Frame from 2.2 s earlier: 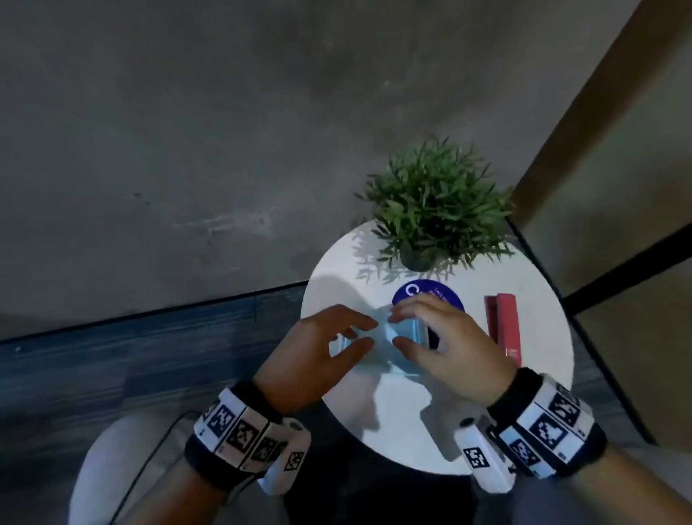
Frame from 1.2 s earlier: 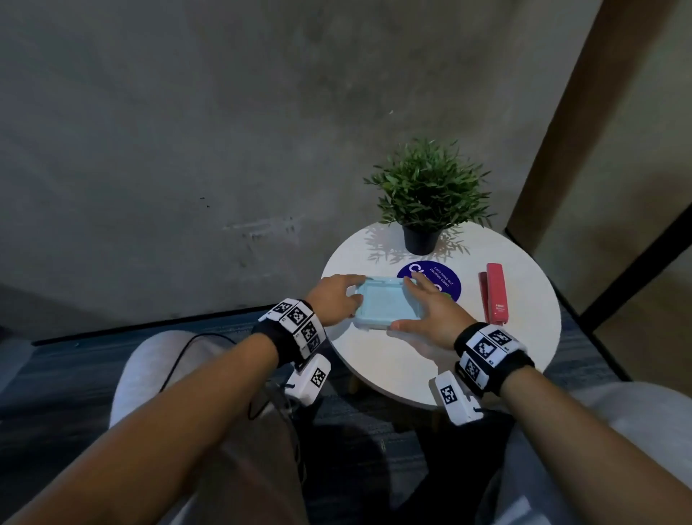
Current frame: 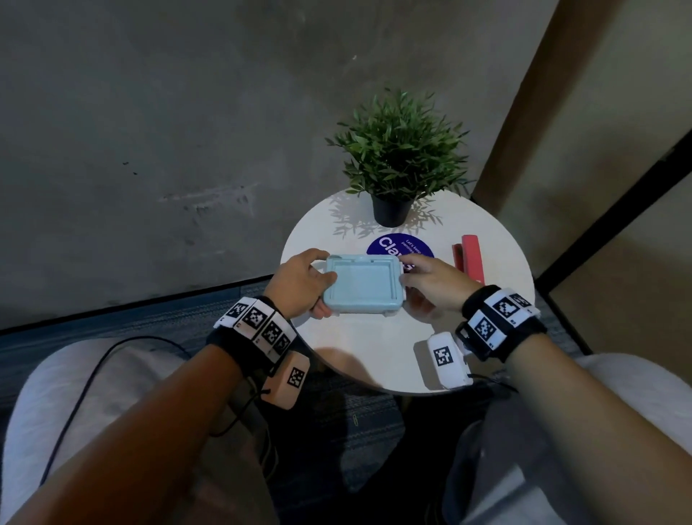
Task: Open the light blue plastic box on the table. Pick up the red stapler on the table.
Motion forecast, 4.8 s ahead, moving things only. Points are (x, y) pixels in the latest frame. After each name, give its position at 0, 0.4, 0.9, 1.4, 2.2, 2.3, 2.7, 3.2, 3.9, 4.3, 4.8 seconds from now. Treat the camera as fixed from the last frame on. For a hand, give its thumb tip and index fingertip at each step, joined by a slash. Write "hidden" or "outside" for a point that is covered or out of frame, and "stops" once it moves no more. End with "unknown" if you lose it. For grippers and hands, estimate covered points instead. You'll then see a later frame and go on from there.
light blue box lid: (363, 281) (364, 282) (365, 282) (377, 281) (364, 241) (361, 235) (358, 228) (357, 240) stops
clear plastic box of staples: (363, 307) (363, 311) (365, 310) (380, 304) (369, 286) (370, 285) (370, 293) (372, 293) (389, 285) (396, 282) (415, 286)
red stapler: (470, 259) (470, 259) (470, 259) (470, 259) (470, 259) (470, 259) (470, 259) (470, 259) (468, 277) (469, 268) (446, 271)
left hand: (334, 271)/(332, 259) (333, 274)/(332, 260) (346, 268)/(327, 249) (358, 313)/(362, 261) (354, 274)/(353, 220) (354, 264)/(344, 213) (355, 252)/(335, 216) (352, 265)/(339, 226) (388, 318)/(391, 265) (399, 305)/(395, 260) (427, 250)/(424, 230)
right hand: (403, 276)/(390, 265) (405, 272)/(394, 250) (385, 322)/(383, 265) (384, 317)/(390, 268) (384, 314)/(393, 265) (385, 315)/(395, 268) (386, 323)/(392, 277) (386, 325)/(393, 279) (450, 257)/(457, 254) (460, 252)/(472, 257) (446, 250)/(449, 262)

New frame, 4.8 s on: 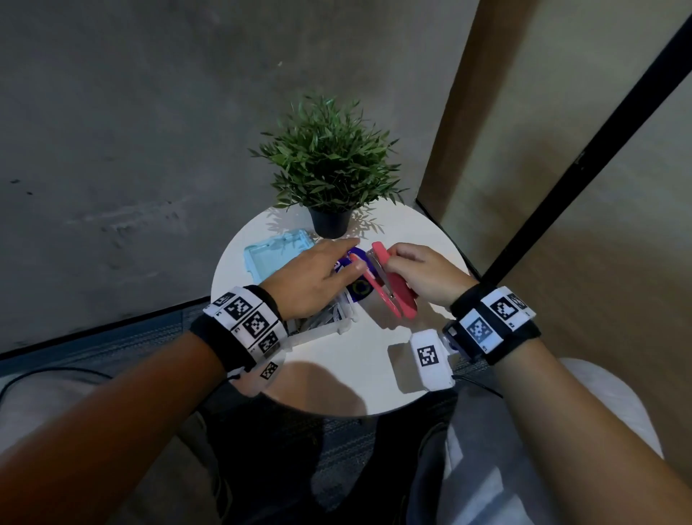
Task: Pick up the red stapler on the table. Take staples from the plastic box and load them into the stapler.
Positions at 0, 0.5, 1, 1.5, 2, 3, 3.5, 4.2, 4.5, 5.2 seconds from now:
red stapler: (388, 281) (372, 278) (370, 270) (383, 238) (343, 241) (363, 239) (361, 252) (361, 248) (360, 251) (349, 265)
left hand: (364, 263)/(362, 241) (356, 247)/(354, 265) (347, 239)/(354, 257) (311, 212)/(325, 225) (294, 197)/(304, 204) (307, 256)/(307, 259) (320, 296)/(326, 283) (304, 302)/(303, 295) (301, 268)/(310, 266) (307, 245)/(316, 239)
right hand: (385, 261)/(388, 273) (360, 243)/(369, 265) (361, 232)/(367, 259) (446, 191)/(432, 200) (368, 277)/(363, 274) (372, 261)/(386, 262) (366, 266)/(387, 274) (372, 250)/(393, 275) (371, 254)/(392, 277) (363, 267)/(391, 290)

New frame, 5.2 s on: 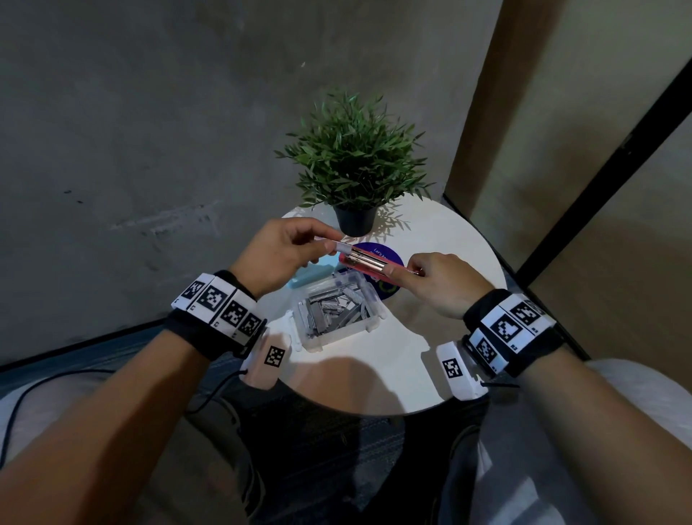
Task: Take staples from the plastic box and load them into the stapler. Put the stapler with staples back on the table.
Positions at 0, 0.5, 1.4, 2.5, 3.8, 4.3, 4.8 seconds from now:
red stapler: (374, 263) (373, 269) (373, 273) (367, 272) (398, 255) (382, 245) (389, 235)
strip of staples: (343, 248) (346, 257) (348, 265) hidden hidden hidden hidden
left hand: (331, 244)/(340, 237) (335, 250)/(343, 248) (343, 256)/(348, 255) (360, 270)/(356, 259) (357, 257)/(350, 253) (375, 247)/(365, 236) (363, 262)/(364, 206)
right hand: (388, 265)/(418, 288) (382, 270)/(414, 291) (380, 274)/(410, 291) (369, 277)/(401, 292) (468, 180)/(439, 190) (372, 284)/(376, 222) (385, 261)/(393, 220)

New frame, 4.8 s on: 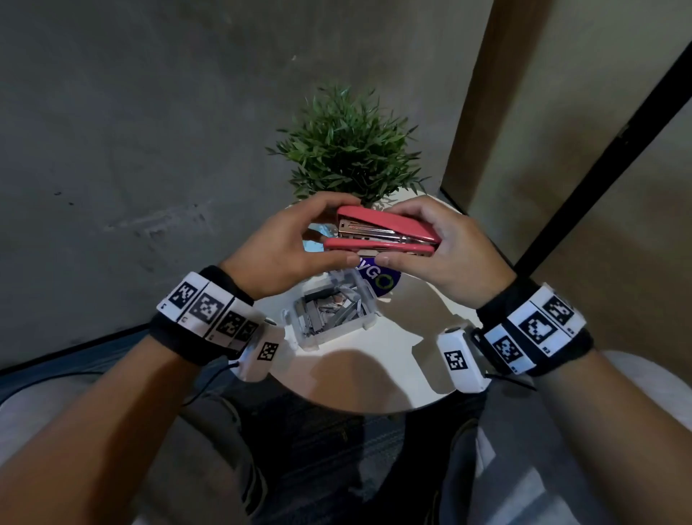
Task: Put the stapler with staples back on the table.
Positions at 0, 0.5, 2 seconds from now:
red stapler: (383, 232) (385, 230) (432, 249)
left hand: (357, 260)/(357, 203) (355, 256)/(354, 206) (350, 334)/(352, 268)
right hand: (380, 259)/(387, 217) (383, 252)/(388, 212) (422, 263)/(443, 268)

